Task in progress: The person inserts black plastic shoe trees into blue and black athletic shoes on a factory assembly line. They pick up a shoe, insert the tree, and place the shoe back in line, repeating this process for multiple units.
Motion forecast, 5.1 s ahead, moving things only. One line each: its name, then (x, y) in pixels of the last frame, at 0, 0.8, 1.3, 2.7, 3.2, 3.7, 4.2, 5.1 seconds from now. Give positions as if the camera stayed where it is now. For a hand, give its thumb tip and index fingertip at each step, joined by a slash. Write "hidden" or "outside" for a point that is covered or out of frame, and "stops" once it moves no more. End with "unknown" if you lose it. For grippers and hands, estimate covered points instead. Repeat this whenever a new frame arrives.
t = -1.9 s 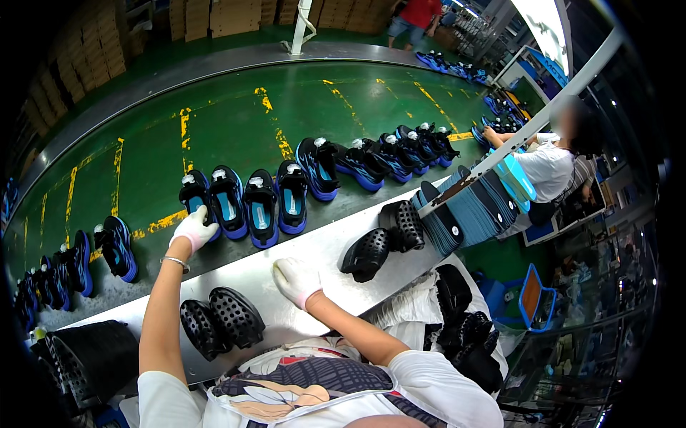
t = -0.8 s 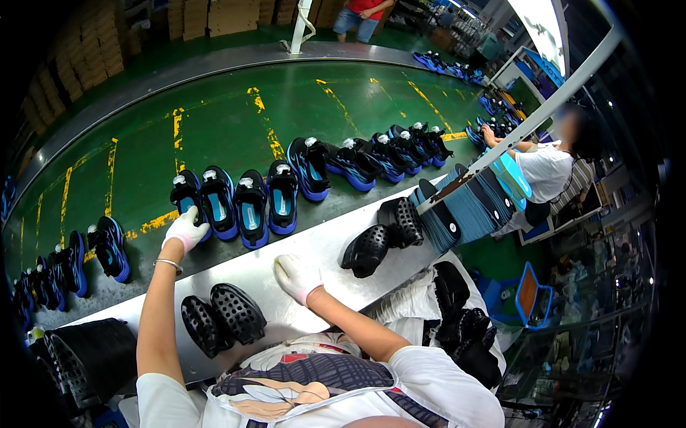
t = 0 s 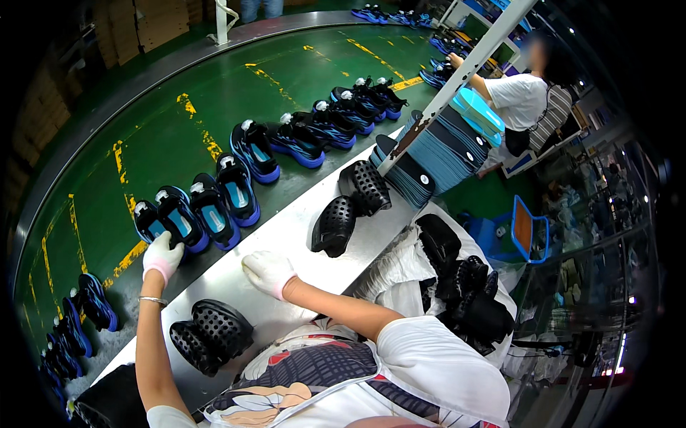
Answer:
blue and black athletic shoe: (153, 228) (160, 231) (162, 245) (141, 260) stops
blue and black athletic shoe: (214, 212) (214, 212) (214, 212) (214, 212) (214, 212) (214, 212) (206, 226) (216, 233)
black perforated plastic shoe tree: hidden hidden (354, 187) (162, 314) (162, 297) (164, 276) (172, 240) hidden
left hand: (179, 246)/(171, 243) (194, 248)/(174, 230) (171, 271)/(163, 251) (156, 310)/(165, 284) (156, 292)/(160, 279) (166, 279)/(169, 264) (199, 267)/(186, 245) (207, 252)/(205, 251)
right hand: (248, 268)/(252, 267) (249, 264)/(251, 263) (381, 200)/(379, 192) (200, 337)/(184, 308) (181, 316)/(192, 300) (184, 289)/(193, 279) (179, 235)/(199, 234) (168, 234)/(168, 223)

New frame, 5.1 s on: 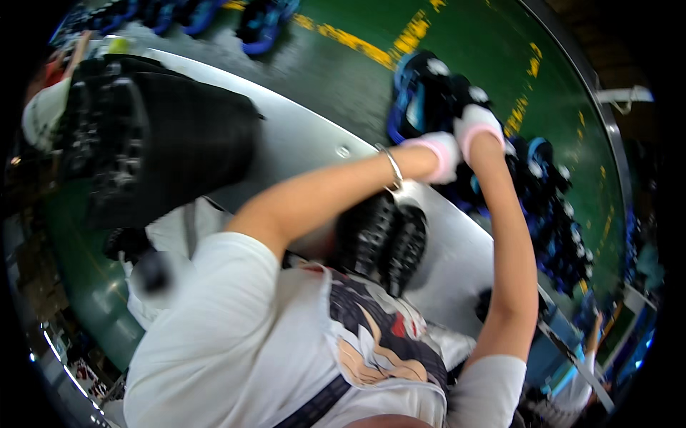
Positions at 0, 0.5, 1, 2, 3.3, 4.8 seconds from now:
blue and black athletic shoe: (415, 96) (415, 96) (412, 82) (391, 81) (460, 137) (379, 64)
blue and black athletic shoe: (463, 171) (461, 159) (470, 152) (440, 103) stops
black perforated plastic shoe tree: hidden hidden hidden (490, 288) (459, 237) (415, 100)
left hand: (450, 173)/(444, 165) (446, 168)/(446, 150) (413, 133)/(409, 113) (389, 131)/(392, 92) (472, 191)/(488, 212) (391, 115)/(388, 93)
right hand: (455, 120)/(461, 113) (463, 142)/(473, 139) (460, 185)/(469, 173) (480, 298)/(494, 300) (451, 279)/(483, 258) (425, 116)/(450, 118)

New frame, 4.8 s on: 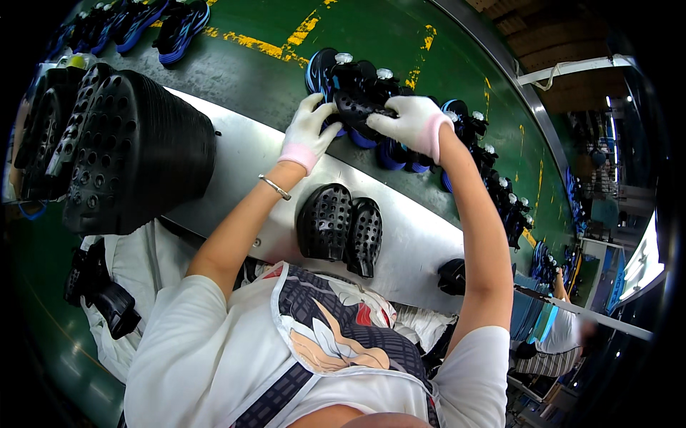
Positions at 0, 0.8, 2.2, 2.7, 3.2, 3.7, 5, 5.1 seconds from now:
blue and black athletic shoe: (327, 81) (315, 77) (300, 71) (311, 65) (312, 64) (307, 64) (285, 63) (285, 63)
blue and black athletic shoe: (370, 91) (370, 91) (370, 91) (329, 77) (333, 75) (331, 75) (382, 97) (379, 97)
blue and black athletic shoe: (399, 144) (399, 144) (399, 144) (399, 144) (399, 144) (370, 110) (417, 135) (414, 131)
left hand: (337, 127)/(334, 107) (327, 126)/(321, 108) (289, 102)/(288, 78) (347, 108)/(357, 77) (351, 114)/(359, 93) (353, 144)/(350, 112) (411, 163)/(408, 141) (403, 160)/(404, 138)
right hand: (372, 123)/(392, 123) (336, 100)/(336, 98) (429, 245)/(428, 244) (413, 268)/(410, 271) (416, 272)/(414, 270) (416, 272)/(416, 269) stops

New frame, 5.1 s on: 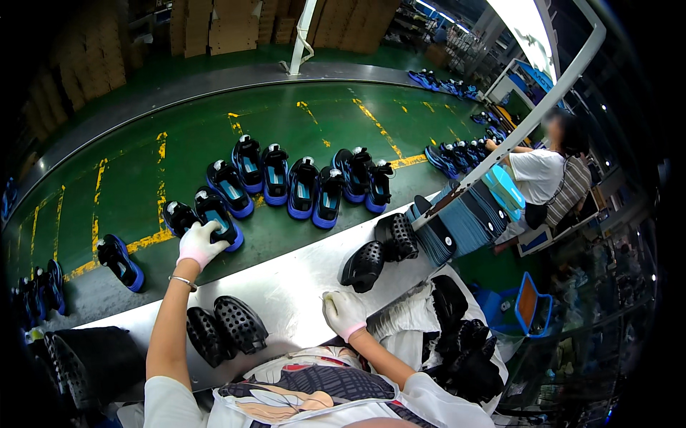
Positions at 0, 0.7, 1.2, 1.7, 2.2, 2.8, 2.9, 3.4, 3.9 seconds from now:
black perforated plastic shoe tree: hidden (368, 261) (368, 261) (368, 261) (368, 260) (370, 260) (369, 260) (372, 265) (233, 287)
left hand: (226, 246)/(216, 231) (198, 249)/(193, 233) (202, 255)/(193, 235) (184, 284)/(183, 274) (188, 285)/(188, 277) (192, 290)/(194, 282) (192, 290)/(194, 281) (191, 290)/(192, 282) (193, 249)/(213, 235)
right hand: (328, 301)/(327, 298) (330, 298)/(331, 297) (337, 296)/(335, 291) (398, 257)/(401, 251) (374, 278)/(381, 258) (384, 278)/(391, 262) (382, 276)/(388, 259) (386, 283)/(396, 268) (263, 285)/(259, 267)

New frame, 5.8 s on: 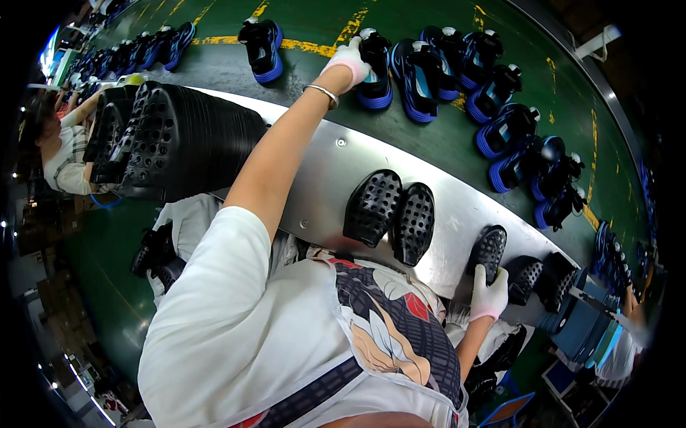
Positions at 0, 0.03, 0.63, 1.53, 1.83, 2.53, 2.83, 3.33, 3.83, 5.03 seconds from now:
blue and black athletic shoe: (373, 70) (371, 69) (300, 53) stops
blue and black athletic shoe: (415, 80) (415, 80) (407, 72) (380, 68) (380, 68) (376, 74) (375, 74) (372, 76) (364, 75) (303, 48)
blue and black athletic shoe: (442, 62) (442, 62) (442, 62) (442, 62) (442, 62) (442, 62) (442, 62) (442, 62) (442, 62) (395, 40)
blue and black athletic shoe: (479, 59) (479, 59) (479, 59) (479, 59) (479, 59) (479, 59) (479, 59) (479, 59) (479, 59) (410, 40)
blue and black athletic shoe: (494, 93) (494, 93) (494, 93) (494, 93) (494, 93) (494, 93) (494, 93) (494, 93) (494, 93) (431, 88)
black perforated plastic shoe tree: (488, 253) (489, 252) (485, 252) (458, 178) (385, 150) (390, 79) hidden hidden hidden hidden
left hand: (367, 68)/(355, 38) (364, 66)/(352, 38) (432, 94)/(433, 66) (471, 115)/(480, 120) (374, 75)/(381, 103) (381, 110)/(380, 97) (386, 112)/(385, 97) (392, 111)/(387, 109) (387, 114)/(382, 111) (415, 62)/(404, 56)
right hand: (480, 268)/(494, 270) (480, 267)/(494, 270) (476, 268)/(491, 271) (459, 207)/(474, 199) (379, 175)/(413, 171) (401, 81)/(426, 80) (377, 72)/(398, 75) (374, 82)/(388, 78) (377, 77)/(377, 73) (435, 115)/(442, 110)

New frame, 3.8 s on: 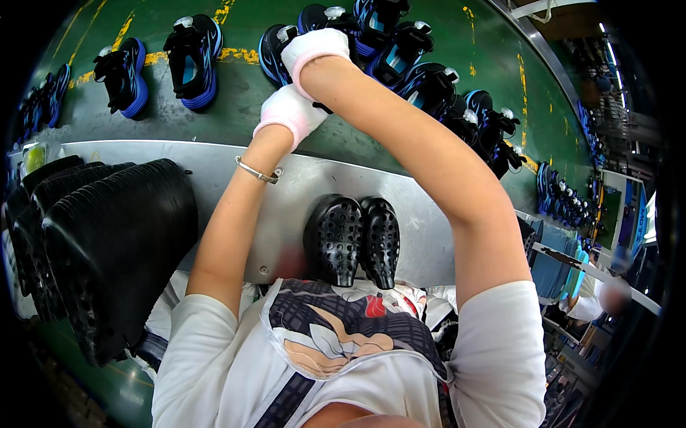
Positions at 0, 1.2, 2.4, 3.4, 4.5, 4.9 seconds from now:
blue and black athletic shoe: (284, 62) (203, 47) stops
blue and black athletic shoe: (323, 21) (310, 21) (383, 85) (379, 114) (338, 73) (330, 65)
blue and black athletic shoe: (376, 24) (352, 17) (396, 100) stops
blue and black athletic shoe: (400, 53) (385, 69) (419, 80) stops
black perforated plastic shoe tree: hidden (523, 238) (512, 231) (400, 177) (359, 81) hidden
left hand: (322, 110)/(314, 105) (349, 43)/(334, 36) (393, 117)/(399, 89) (413, 188)/(414, 162) (351, 122)/(354, 107) (345, 119)/(340, 111)
right hand: (307, 70)/(305, 64) (380, 105)/(384, 94) (506, 253)/(516, 243) (414, 235)/(425, 207) (368, 88)/(393, 96) (330, 83)/(349, 84)

